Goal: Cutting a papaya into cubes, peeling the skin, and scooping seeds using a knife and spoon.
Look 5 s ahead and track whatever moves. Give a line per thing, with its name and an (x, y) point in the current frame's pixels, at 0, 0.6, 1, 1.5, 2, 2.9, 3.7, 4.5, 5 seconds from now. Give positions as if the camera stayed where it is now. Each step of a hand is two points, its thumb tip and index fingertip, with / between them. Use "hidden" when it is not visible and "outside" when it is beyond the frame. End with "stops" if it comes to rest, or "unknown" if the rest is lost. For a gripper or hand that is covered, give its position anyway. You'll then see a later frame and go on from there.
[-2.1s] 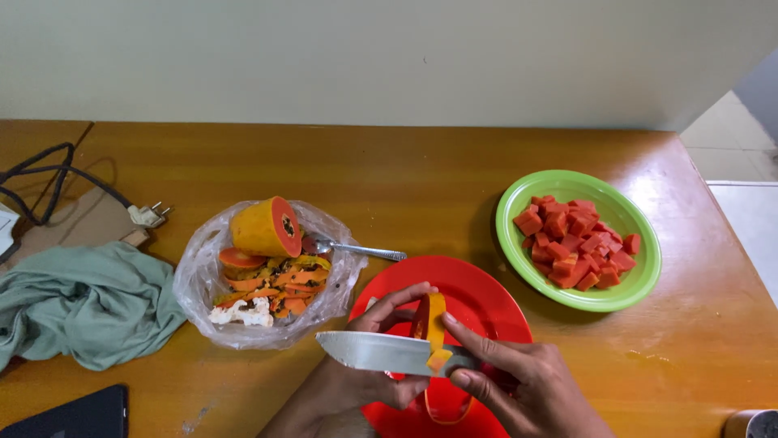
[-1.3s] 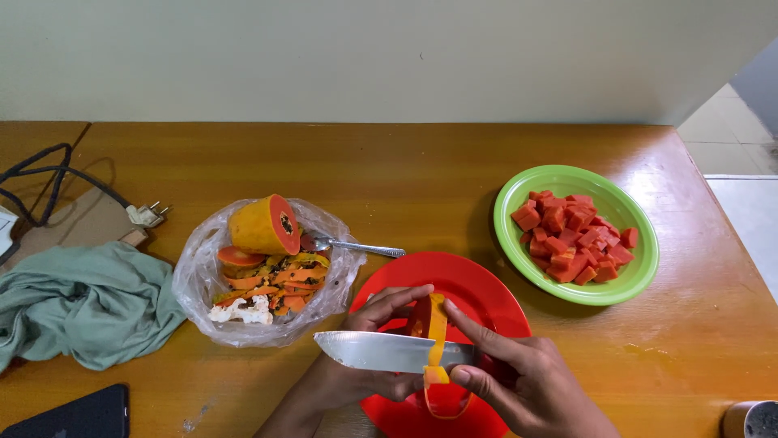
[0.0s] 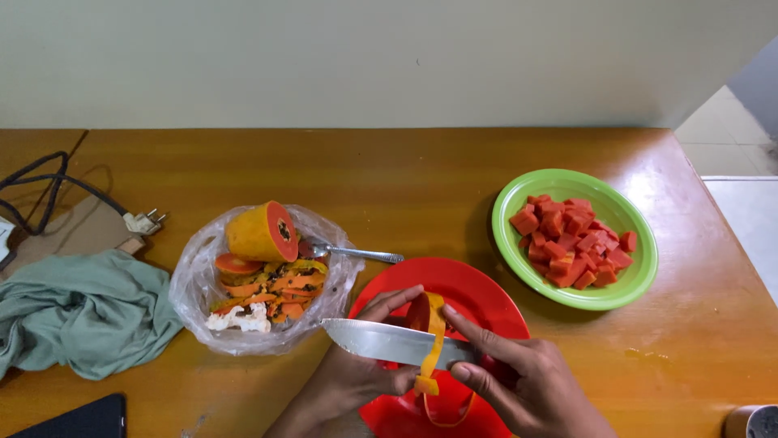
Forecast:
left hand: (412, 368)/(419, 286) (414, 371)/(425, 290) (417, 377)/(418, 288) (421, 371)/(420, 288) (425, 378)/(421, 286) (413, 389)/(421, 290) stops

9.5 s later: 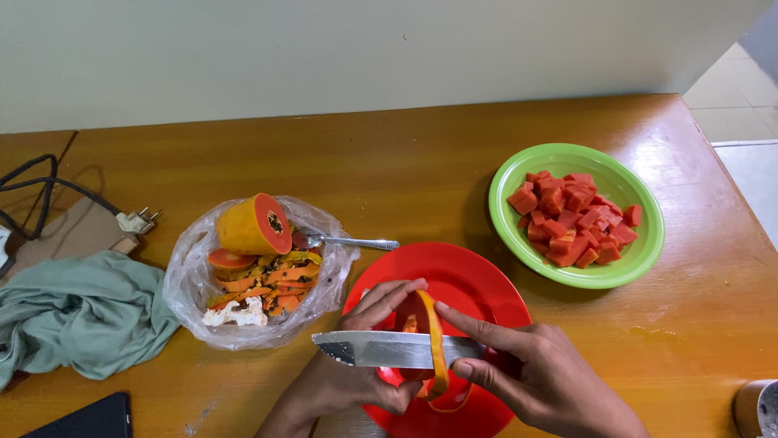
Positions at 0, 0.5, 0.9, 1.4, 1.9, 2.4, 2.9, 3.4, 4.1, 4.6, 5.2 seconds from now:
steel kitchen knife: (401, 349) (400, 342) (396, 351) (394, 355) (400, 346) (400, 335) (396, 347) (391, 359) (399, 343) (391, 362) (397, 351)
left hand: (417, 385)/(425, 280) (414, 385)/(404, 278) (421, 389)/(412, 275) (430, 391)/(413, 277) (419, 399)/(421, 285) (423, 381)/(412, 288) (413, 388)/(420, 286) (432, 383)/(420, 280) (427, 396)/(410, 275) (427, 396)/(416, 281) (423, 400)/(425, 285)
right hand: (461, 369)/(439, 309) (451, 366)/(436, 309) (449, 370)/(435, 302) (447, 374)/(431, 300) (456, 367)/(434, 315) (453, 362)/(437, 309) (451, 369)/(434, 306) (446, 377)/(433, 301) (455, 367)/(435, 310) (449, 379)/(434, 306) (454, 371)/(437, 303)

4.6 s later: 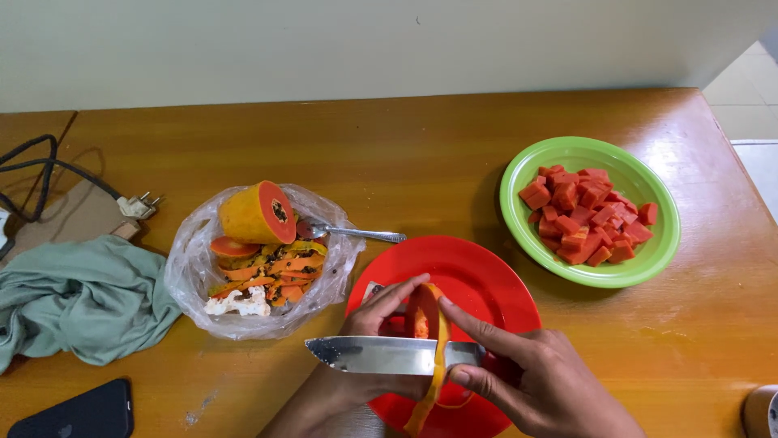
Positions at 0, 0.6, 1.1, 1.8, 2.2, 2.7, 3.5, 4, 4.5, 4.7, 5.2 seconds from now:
steel kitchen knife: (397, 356) (405, 345) (404, 350) (408, 336) (404, 341) (405, 349) (403, 343) (407, 347) (408, 337) (404, 350) (402, 355)
left hand: (434, 391)/(424, 274) (430, 396)/(434, 279) (432, 394)/(430, 271) (431, 389)/(421, 274) (442, 383)/(423, 270) (433, 391)/(435, 277) (435, 400)/(430, 279) (429, 389)/(436, 276) (436, 384)/(424, 272) (436, 399)/(436, 278) (432, 398)/(442, 282)

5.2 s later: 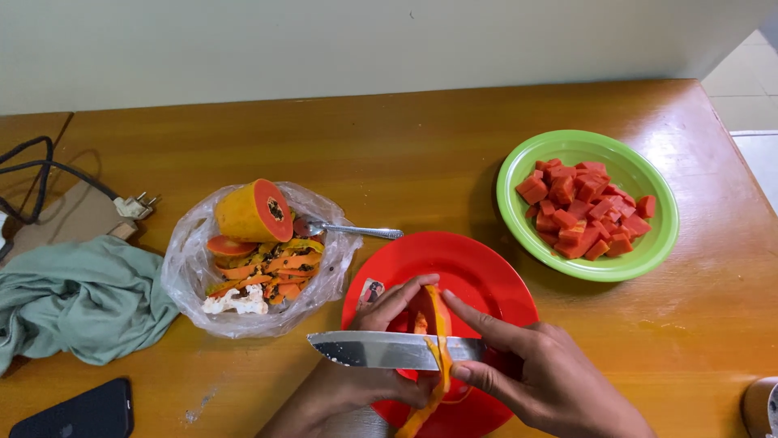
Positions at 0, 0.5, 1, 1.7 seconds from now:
steel kitchen knife: (399, 352) (404, 339) (400, 342) (405, 332)
round papaya slice: (429, 322) (425, 319) (421, 317) (415, 314)
left hand: (430, 394)/(438, 278) (430, 388)/(432, 281) (434, 373)/(423, 278) (425, 378)/(421, 275)
right hand: (457, 369)/(442, 294) (463, 364)/(444, 304) (456, 366)/(440, 295) (464, 358)/(439, 310)

